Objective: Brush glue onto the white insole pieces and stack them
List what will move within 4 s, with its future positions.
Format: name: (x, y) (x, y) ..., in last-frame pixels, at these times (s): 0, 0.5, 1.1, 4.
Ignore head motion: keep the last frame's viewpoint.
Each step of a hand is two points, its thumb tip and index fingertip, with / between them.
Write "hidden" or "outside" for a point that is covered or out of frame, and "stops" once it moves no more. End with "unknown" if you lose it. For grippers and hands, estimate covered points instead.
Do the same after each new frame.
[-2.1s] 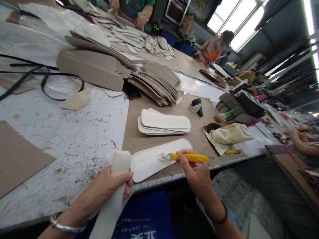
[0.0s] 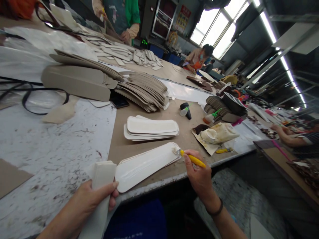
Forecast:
yellow-handled glue brush: (189, 157) (195, 161) (134, 183) (172, 148)
bundle of thin white strips: (101, 196) (82, 209) (89, 219) (100, 184)
thin white strip: hidden hidden (115, 173) (143, 170)
left hand: (123, 180)/(117, 193) (106, 174)/(106, 182) (115, 192)/(117, 193) (120, 177)/(111, 195)
right hand: (187, 156)/(183, 154) (187, 156)/(180, 158) (113, 172)/(122, 179) (169, 151)/(173, 150)

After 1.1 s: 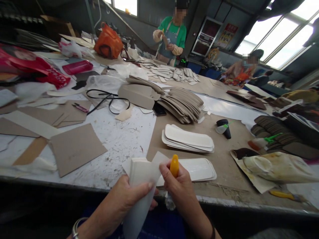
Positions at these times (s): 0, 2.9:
yellow-handled glue brush: (173, 179) (205, 165)
bundle of thin white strips: (140, 193) (140, 173)
thin white strip: (159, 166) (173, 176)
left hand: (159, 180)/(156, 183) (153, 174)/(145, 186)
right hand: (160, 163)/(162, 173) (201, 166)/(205, 167)

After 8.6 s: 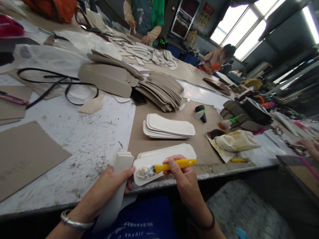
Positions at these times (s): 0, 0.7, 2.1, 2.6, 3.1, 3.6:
yellow-handled glue brush: (167, 167) (199, 162) (168, 185) (164, 165) (150, 161) (152, 165)
bundle of thin white strips: (117, 187) (120, 176) (121, 201) (118, 194) (121, 185) (124, 183)
thin white strip: hidden hidden (146, 193) (160, 180) (161, 173) (161, 174)
left hand: (139, 166)/(133, 181) (136, 169)/(130, 187) (144, 192)/(139, 194) (139, 174)/(135, 176) (138, 172)/(135, 178) (141, 168)/(133, 183)
right hand: (171, 158)/(167, 164) (195, 159)/(191, 159) (157, 168)/(157, 170) (155, 169)/(163, 175) (148, 165)/(151, 168) (153, 170)/(157, 168)

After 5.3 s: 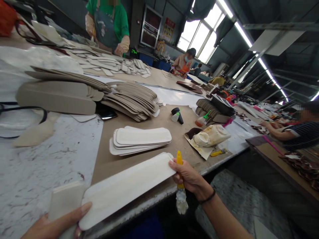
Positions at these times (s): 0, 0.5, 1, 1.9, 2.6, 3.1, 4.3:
yellow-handled glue brush: (180, 182) (189, 135) (141, 180) (159, 184) (169, 178) (116, 208) (136, 183)
bundle of thin white strips: hidden (83, 192) hidden hidden (82, 219) outside (78, 235)
white insole piece: (128, 189) (146, 132) stops
thin white strip: (128, 189) (146, 132) stops
right hand: (170, 161)/(175, 167) (178, 130)/(180, 138) (141, 168)/(142, 174) (153, 180)/(151, 182) (164, 173)/(162, 177) (84, 219)/(104, 215) (131, 195)/(138, 195)

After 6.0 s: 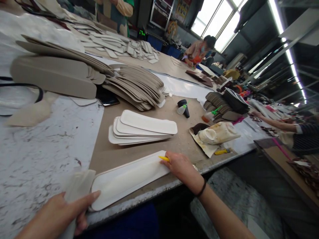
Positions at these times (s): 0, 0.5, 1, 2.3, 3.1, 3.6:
yellow-handled glue brush: (166, 159) (165, 158) (177, 159) (187, 127) (191, 159) (140, 183)
bundle of thin white strips: (76, 199) hidden hidden (59, 173) (71, 211) (68, 213)
white insole piece: (131, 180) (131, 180) (131, 180) (153, 128) stops
thin white strip: (132, 181) (130, 180) (132, 178) (152, 128) stops
right hand: (162, 161)/(166, 161) (161, 161)/(165, 160) (174, 157)/(172, 161) (178, 125)/(179, 129) (179, 154)/(176, 159) (132, 176)/(139, 178)

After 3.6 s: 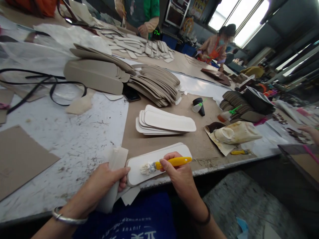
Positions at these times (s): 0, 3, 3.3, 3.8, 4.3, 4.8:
yellow-handled glue brush: (165, 164) (202, 155) (166, 164) (180, 161) (201, 163) (182, 173)
bundle of thin white strips: (114, 178) (115, 177) (113, 179) (114, 179) (115, 175) (104, 176)
left hand: (133, 166)/(125, 183) (135, 164)/(127, 178) (136, 166)/(128, 178) (135, 167)/(127, 179) (134, 168)/(127, 179) (123, 160)/(116, 177)
right hand: (160, 157)/(163, 162) (208, 146)/(205, 149) (166, 157)/(166, 160) (177, 156)/(176, 159) (196, 160)/(192, 160) (179, 164)/(172, 169)

